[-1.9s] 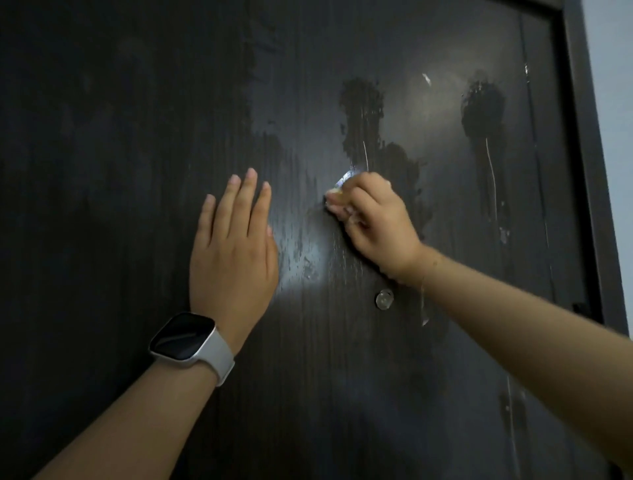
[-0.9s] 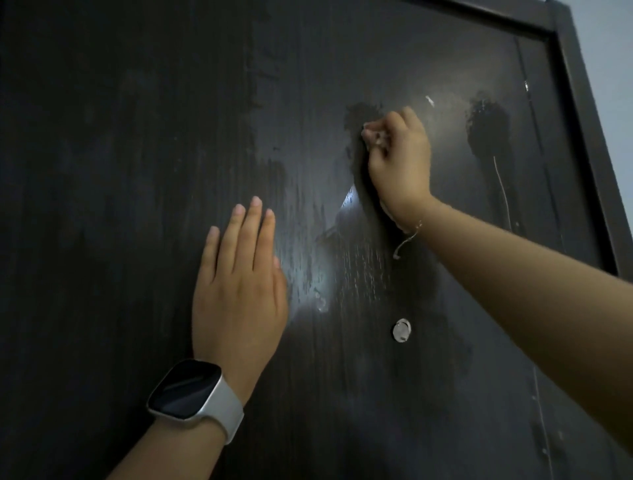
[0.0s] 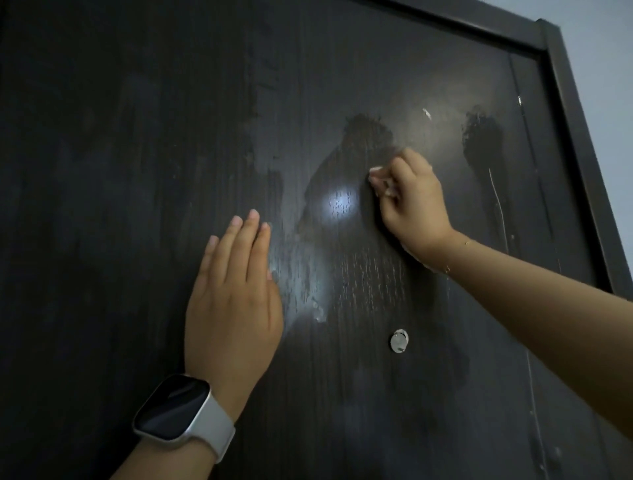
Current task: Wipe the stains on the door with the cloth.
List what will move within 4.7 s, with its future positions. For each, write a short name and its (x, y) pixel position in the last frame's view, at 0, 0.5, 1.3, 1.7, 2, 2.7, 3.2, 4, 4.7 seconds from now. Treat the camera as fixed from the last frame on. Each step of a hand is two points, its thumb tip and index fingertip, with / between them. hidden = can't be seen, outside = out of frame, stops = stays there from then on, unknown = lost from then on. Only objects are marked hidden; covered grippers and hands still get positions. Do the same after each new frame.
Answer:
crumpled white cloth: (387, 185) (384, 201) (391, 173) (373, 195) (351, 190) (327, 142) (308, 137) (445, 115) (433, 150)
left hand: (261, 269)/(257, 225) (264, 268)/(256, 226) (262, 269)/(260, 225) (252, 274)/(257, 223) (223, 263)/(216, 211) (202, 263)/(194, 215) (208, 262)/(196, 215) (397, 193)/(383, 162) (395, 193)/(388, 164)
right hand: (382, 178)/(388, 189) (381, 197)/(386, 209) (386, 169)/(381, 174) (366, 189)/(365, 198) (340, 192)/(332, 194) (326, 141)/(321, 140) (297, 129)/(299, 133) (446, 111)/(448, 104) (406, 115)/(409, 116)

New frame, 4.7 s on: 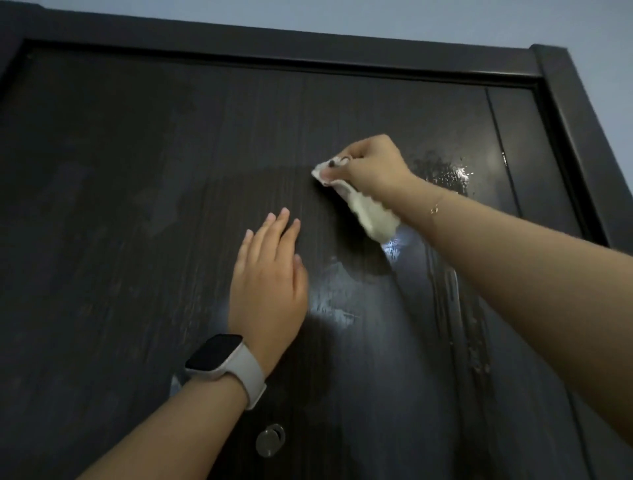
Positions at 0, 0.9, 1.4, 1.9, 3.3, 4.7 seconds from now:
crumpled white cloth: (362, 205) (386, 175) (365, 152) (435, 256) (430, 209) (469, 320)
left hand: (294, 257)/(296, 223) (375, 163)/(379, 151) (400, 155)/(392, 152) (437, 269)/(442, 257) (447, 210)/(439, 207) (483, 320)/(469, 320)
right hand: (321, 172)/(330, 172) (535, 219)/(522, 211) (548, 243)/(536, 217) (544, 248)/(538, 217) (543, 262)/(533, 224) (545, 272)/(542, 235)

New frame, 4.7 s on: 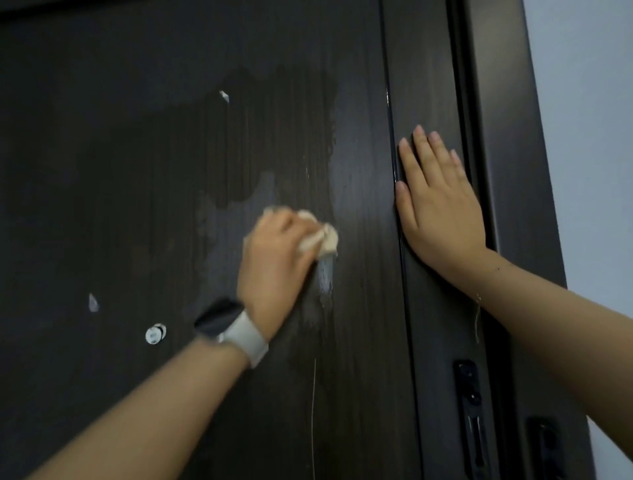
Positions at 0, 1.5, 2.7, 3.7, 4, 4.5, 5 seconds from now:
crumpled white cloth: (311, 235) (267, 133) (310, 54) (385, 180) (383, 31) (388, 100) (422, 18)
left hand: (320, 233)/(316, 235) (300, 143)/(294, 155) (316, 72)/(323, 42) (379, 209)/(397, 176) (391, 39)/(381, 15) (400, 115)/(406, 76) (423, 20)/outside
right hand: (402, 180)/(410, 139) (390, 189)/(410, 144) (399, 190)/(413, 146) (457, 169)/(467, 114) (469, 163)/(488, 110) stops

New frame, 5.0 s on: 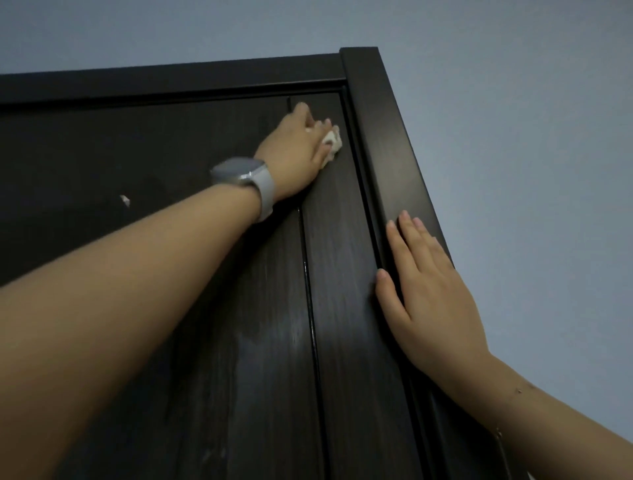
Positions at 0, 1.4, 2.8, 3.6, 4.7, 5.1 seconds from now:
crumpled white cloth: (328, 142) (355, 306) (213, 354) outside outside outside
left hand: (328, 143)/(326, 120) (358, 335)/(354, 296) (196, 390)/(224, 342) outside outside outside
right hand: (382, 268)/(391, 220) (439, 438)/(430, 371) outside/(354, 475) outside outside outside

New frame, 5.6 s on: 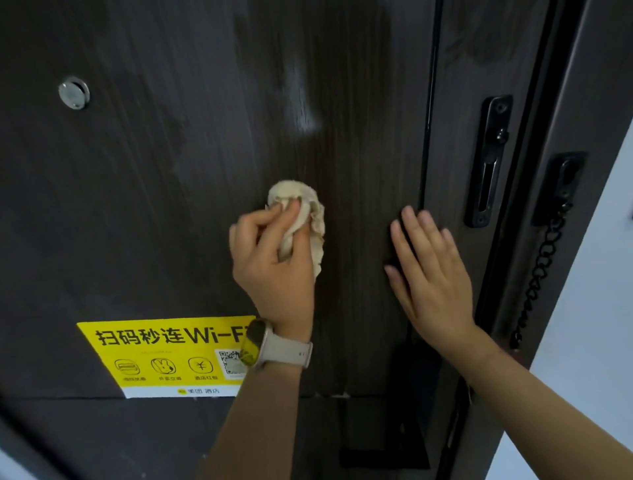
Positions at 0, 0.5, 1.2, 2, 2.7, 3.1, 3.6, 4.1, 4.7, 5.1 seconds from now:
crumpled white cloth: (298, 218) (293, 207) (337, 296) (360, 289) (387, 236) (417, 285) (463, 220) (453, 183) (452, 330) (354, 317)
left hand: (297, 217)/(290, 204) (289, 209)/(287, 193) (339, 292)/(336, 289) (356, 294)/(364, 286) (381, 243)/(392, 237) (404, 287)/(419, 281) (457, 228)/(460, 221) (442, 196)/(452, 186) (441, 334)/(452, 332) (355, 324)/(361, 312)
right hand: (392, 255)/(403, 217) (394, 264)/(404, 226) (394, 269)/(402, 226) (397, 271)/(398, 225) (458, 238)/(453, 190) (513, 240)/(545, 188) (514, 241)/(540, 192) (521, 241)/(536, 193) (521, 239)/(538, 195) (410, 291)/(408, 252)

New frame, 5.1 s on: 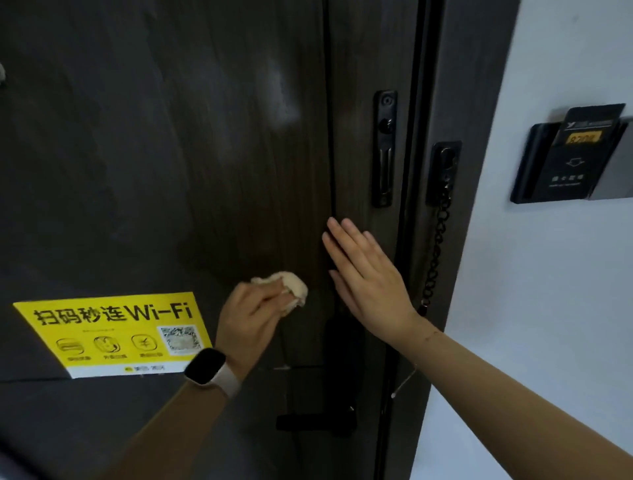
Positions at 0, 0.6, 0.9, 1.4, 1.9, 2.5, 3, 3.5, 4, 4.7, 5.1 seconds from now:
crumpled white cloth: (285, 290) (283, 374) (261, 371) outside outside (109, 454) (107, 457) (93, 451) (87, 450) (81, 445) (82, 445)
left hand: (286, 296)/(292, 286) (281, 373)/(292, 370) (258, 380)/(268, 375) (159, 462)/(151, 468) outside (65, 451)/(62, 436) (64, 448)/(52, 433) stops
right hand: (334, 265)/(330, 229) (333, 273)/(333, 241) (306, 327)/(295, 297) (159, 466)/(161, 443) (66, 478)/(75, 463) (105, 464)/(109, 451) (107, 460)/(106, 446) (94, 453)/(95, 446) (85, 450)/(88, 444) (79, 445)/(81, 441) (81, 446)/(82, 443)

